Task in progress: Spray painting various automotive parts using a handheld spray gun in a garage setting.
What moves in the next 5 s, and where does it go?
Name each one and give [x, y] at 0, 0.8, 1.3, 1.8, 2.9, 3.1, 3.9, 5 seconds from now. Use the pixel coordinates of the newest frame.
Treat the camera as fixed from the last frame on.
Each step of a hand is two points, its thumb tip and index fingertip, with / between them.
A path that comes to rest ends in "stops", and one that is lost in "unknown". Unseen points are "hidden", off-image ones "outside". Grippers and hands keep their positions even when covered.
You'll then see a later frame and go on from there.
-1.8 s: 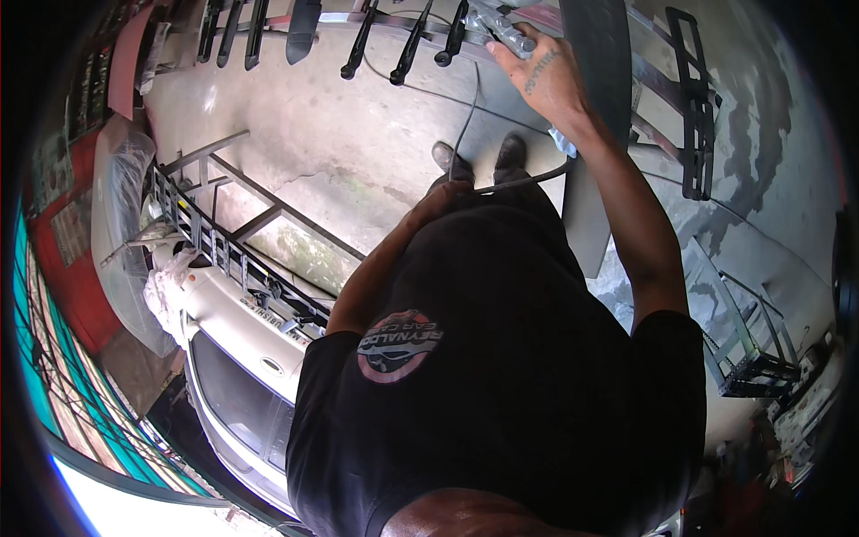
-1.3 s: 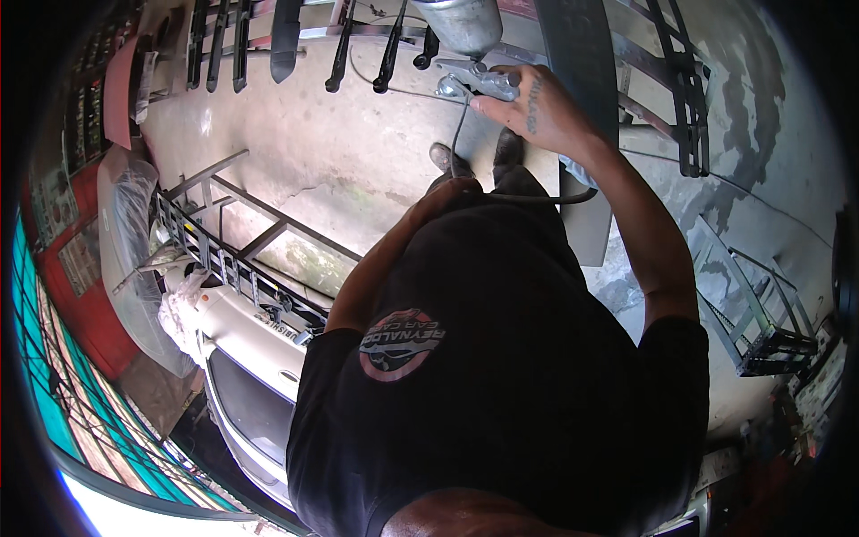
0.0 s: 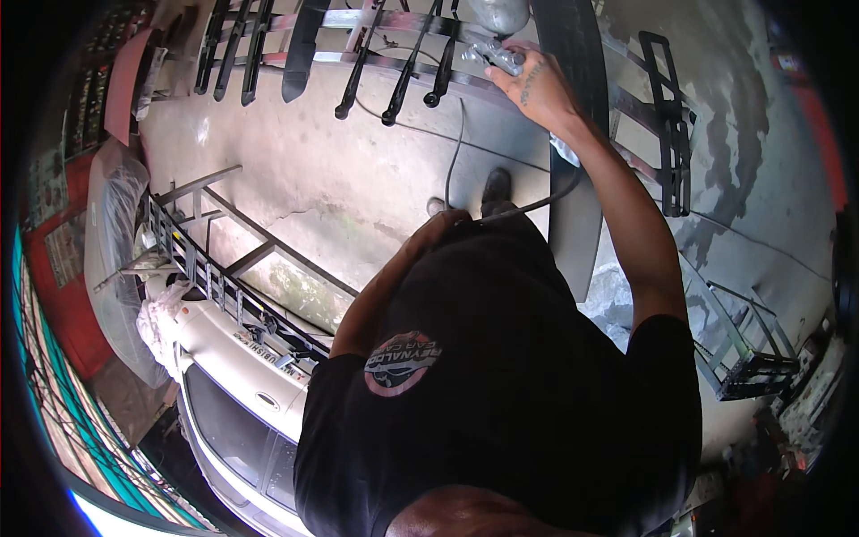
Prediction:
silver spray gun with paint cup: [498, 40] [456, 6] [432, 20] outside outside outside [370, 0] [434, 80]
dark air hose: [523, 209] [510, 185] [500, 193] [488, 168] [469, 139] [463, 135] [458, 170] [488, 242]
left hand: [466, 229]/[474, 225] [455, 208]/[466, 212] [449, 209]/[461, 206] [447, 203]/[454, 199] [441, 198]/[449, 194] [439, 196]/[447, 193] [438, 216]/[444, 212] [441, 244]/[446, 242]
right hand: [488, 76]/[508, 70] [451, 36]/[469, 25] [430, 58]/[460, 51] [429, 3]/outside outside outside [356, 27]/[394, 8] [429, 114]/[458, 110]

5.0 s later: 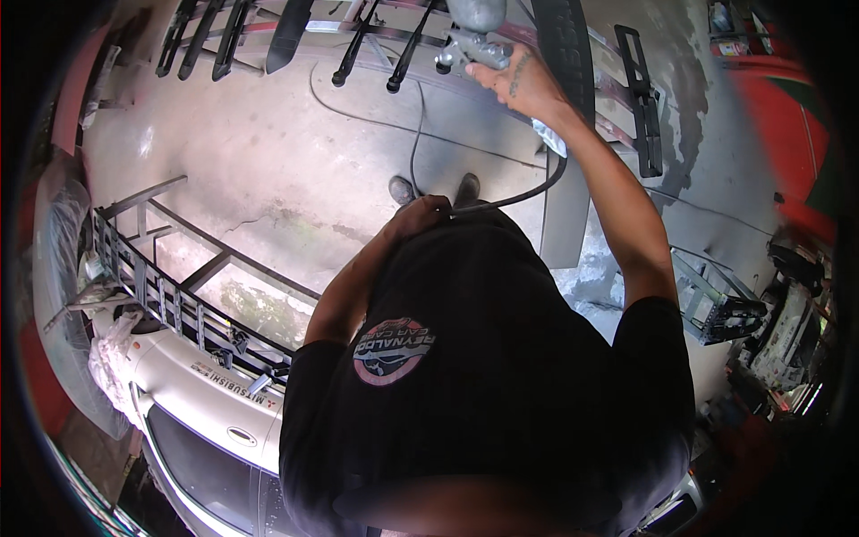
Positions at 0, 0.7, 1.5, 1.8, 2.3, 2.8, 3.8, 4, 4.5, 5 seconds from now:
silver spray gun with paint cup: [478, 38] [554, 11] [550, 55] [516, 70] outside [563, 86] [579, 255] [585, 253] [594, 253] [597, 255]
dark air hose: [510, 201] [536, 167] [541, 199] [543, 211] [544, 161] [471, 153] [488, 217] [477, 185] [425, 122] [432, 110]
long black Nissan trim panel: [569, 64] [569, 64] [569, 64] [569, 64] [569, 64] [569, 64] [586, 66] [596, 58] [608, 81] [618, 75]
left hand: [446, 216]/[448, 215] [471, 210]/[470, 206] [468, 220]/[471, 215] [468, 218]/[469, 216] [480, 207]/[476, 210] [466, 221]/[464, 216] [553, 119]/[555, 109] [566, 115]/[568, 107] [603, 118]/[602, 113] [623, 133]/[621, 128]
right hand: [472, 66]/[493, 69] [547, 16]/[564, 11] [546, 75]/[549, 63] [524, 110]/[532, 91] [542, 7]/[549, 0] [543, 125]/[545, 127] [542, 263]/[537, 274] [551, 263]/[544, 273] [561, 267]/[557, 273] [565, 268]/[560, 275]

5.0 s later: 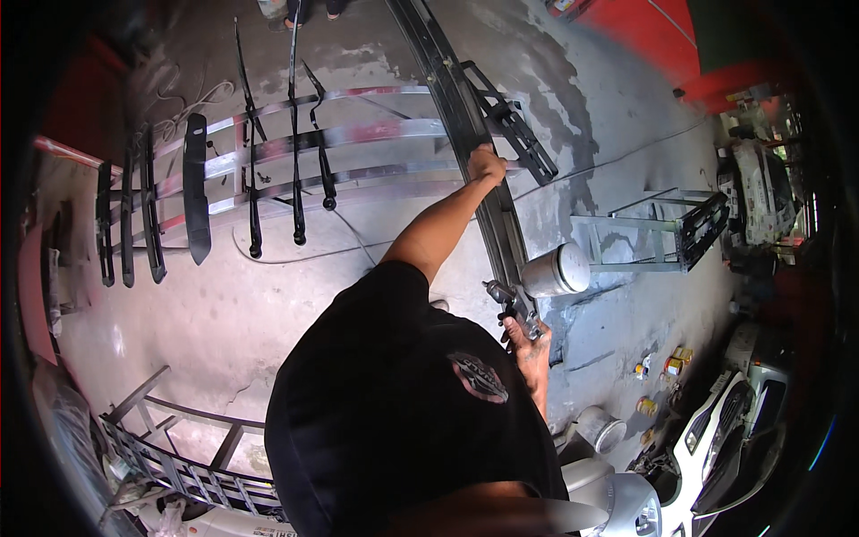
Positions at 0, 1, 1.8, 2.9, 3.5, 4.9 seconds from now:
silver spray gun with paint cup: [528, 290] [519, 291] [533, 308] [522, 348] [509, 389] [493, 408]
dark air hose: [336, 252] [438, 275] [462, 273] hidden [431, 388] [375, 388]
long black Nissan trim panel: [464, 128] [441, 119] [422, 143] [440, 144] [450, 155] [450, 155]
left hand: [504, 163]/[500, 160] [458, 128]/[447, 128] [455, 140]/[447, 138] [461, 242]/[465, 239] [413, 326]/[418, 328] [358, 333]/[369, 336]
right hand: [506, 318]/[508, 324] [503, 322]/[507, 312] [521, 335]/[522, 326] [491, 354]/[487, 356] [486, 395]/[482, 388] [464, 391]/[463, 396]

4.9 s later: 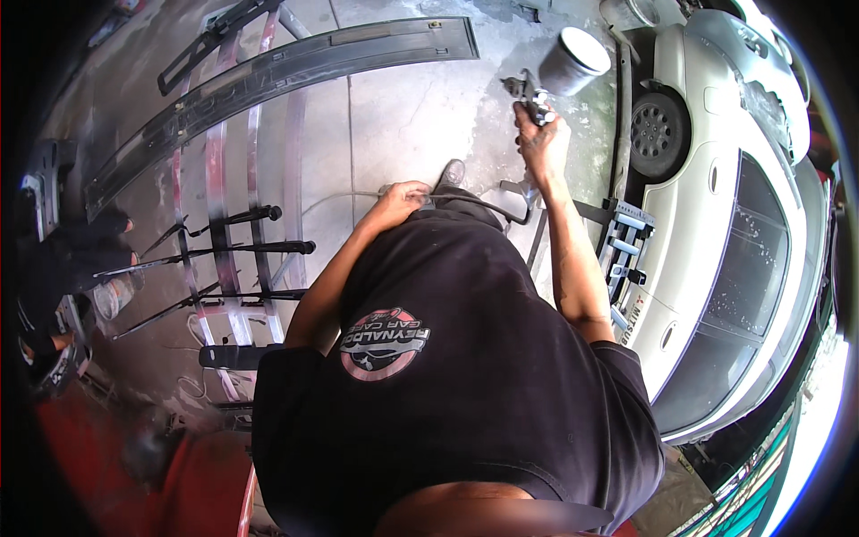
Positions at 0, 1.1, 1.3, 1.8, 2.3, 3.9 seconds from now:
silver spray gun with paint cup: [548, 85] [544, 61] [474, 44] [499, 30] [336, 29] [550, 39]
dark air hose: [483, 204] [475, 195] [462, 193] [470, 188] [424, 174] [558, 135]
left hand: [421, 203]/[429, 192] [417, 198]/[424, 188] [416, 195]/[425, 185] [412, 195]/[418, 185] [408, 195]/[416, 184] [439, 168]/[440, 165]
right hand: [514, 108]/[522, 112] [511, 80]/[518, 87] [447, 74]/[458, 76] [469, 50]/[479, 66] [327, 66]/[341, 59] [564, 70]/[559, 59]

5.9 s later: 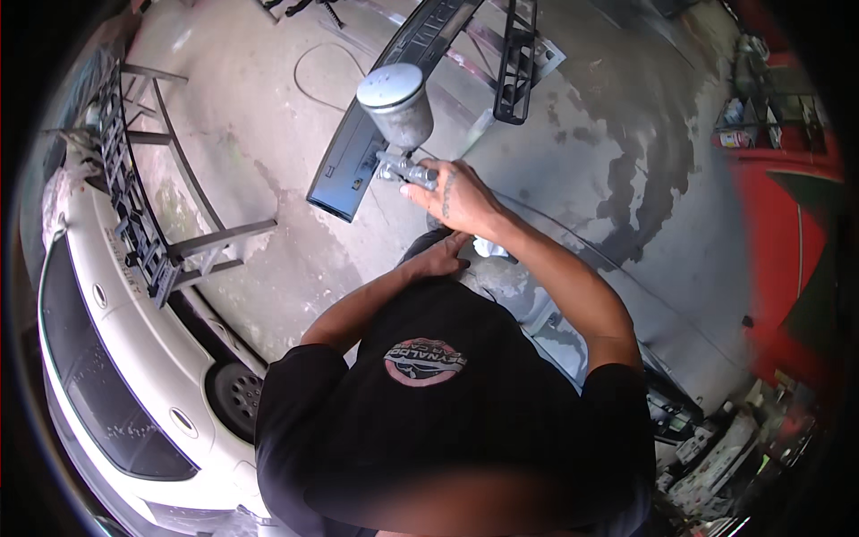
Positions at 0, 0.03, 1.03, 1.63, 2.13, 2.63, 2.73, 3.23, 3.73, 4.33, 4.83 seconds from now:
silver spray gun with paint cup: [403, 141] [408, 132] [525, 4] outside outside [397, 58] [435, 17] outside outside outside outside
dark air hose: [490, 255] [492, 244] [567, 152] [564, 158] [533, 140] [511, 178] [525, 158] [566, 89] [597, 37] [609, 11] [610, 6]
left hand: [467, 269]/[479, 237] [473, 269]/[488, 238] [509, 208]/[513, 200] [490, 268]/[481, 275] [485, 260]/[482, 268] [481, 280]/[481, 292] [484, 265]/[483, 277] [501, 245]/[497, 250] [562, 208]/[560, 212] [582, 139]/[585, 151] [577, 144]/[577, 147]
right hand: [408, 195]/[424, 190] [413, 178]/[428, 174] [520, 28]/[526, 33] [529, 16]/[531, 25] outside/[489, 0] [426, 82]/[428, 80] [453, 44]/[453, 42] outside outside outside outside

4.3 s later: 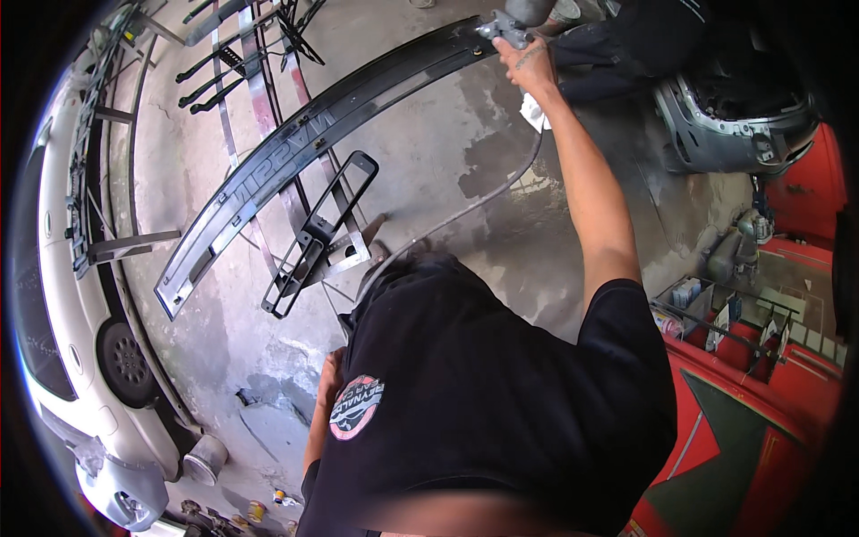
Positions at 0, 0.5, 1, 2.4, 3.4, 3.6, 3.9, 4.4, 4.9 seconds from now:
silver spray gun with paint cup: [515, 21] [563, 30] [562, 30] [404, 127] [369, 117] [294, 177] [393, 82] [383, 72] [596, 47]
dark air hose: [454, 217] [484, 198] [524, 196] [434, 265] [409, 267] [395, 279] [425, 250] [428, 230] [580, 189]
left hand: [338, 348]/[352, 352] [350, 340]/[365, 334] [417, 330]/[420, 334] [400, 355]/[395, 361] [390, 358]/[389, 358] [390, 362]/[387, 365] [389, 352]/[392, 351] [395, 350]/[399, 350] [463, 306]/[463, 306]
right hand: [495, 42]/[505, 54] [544, 41]/[550, 58] [554, 42]/[562, 52] [407, 164]/[416, 157] [367, 154]/[378, 147] [305, 214]/[314, 200] [384, 117]/[397, 112] [383, 101]/[391, 97] [597, 62]/[602, 71]

